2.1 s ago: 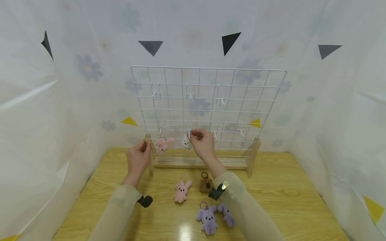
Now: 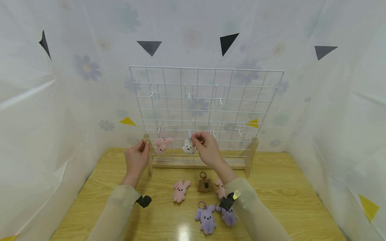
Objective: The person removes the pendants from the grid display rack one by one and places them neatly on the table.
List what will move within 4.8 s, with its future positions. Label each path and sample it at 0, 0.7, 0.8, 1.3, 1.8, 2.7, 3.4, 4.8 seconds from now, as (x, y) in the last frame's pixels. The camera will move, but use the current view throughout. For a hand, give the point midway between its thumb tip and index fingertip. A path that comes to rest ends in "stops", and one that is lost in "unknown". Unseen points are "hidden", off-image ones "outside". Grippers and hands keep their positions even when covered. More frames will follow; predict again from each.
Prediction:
white plush bear pendant: (188, 147) (187, 152) (187, 153) (187, 160) (187, 170) (180, 203) (176, 227) (183, 219)
right hand: (193, 138) (192, 143) (193, 145) (192, 153) (193, 163) (184, 197) (179, 217) (184, 197)

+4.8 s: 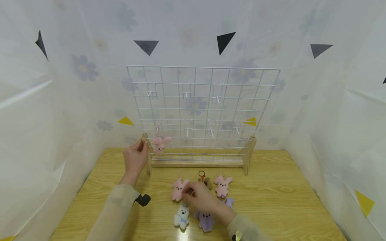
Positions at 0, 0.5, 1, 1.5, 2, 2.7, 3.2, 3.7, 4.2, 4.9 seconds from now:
pink plush bunny pendant: (159, 145) (159, 145) (159, 145) (159, 145) (159, 145) (156, 147) (157, 147) (158, 158) (162, 174) (163, 198)
right hand: (183, 195) (182, 172) (177, 159) (169, 149) (162, 136) (159, 132) (160, 131) (160, 141) (163, 157) (164, 182)

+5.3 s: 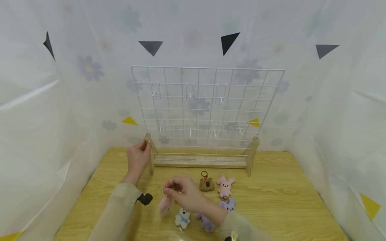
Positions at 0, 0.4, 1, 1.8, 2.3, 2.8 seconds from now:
pink plush bunny pendant: (165, 205) (163, 214) (160, 230) (163, 221) (167, 219) (167, 219)
right hand: (165, 191) (163, 201) (160, 214) (162, 199) (165, 197) (168, 194)

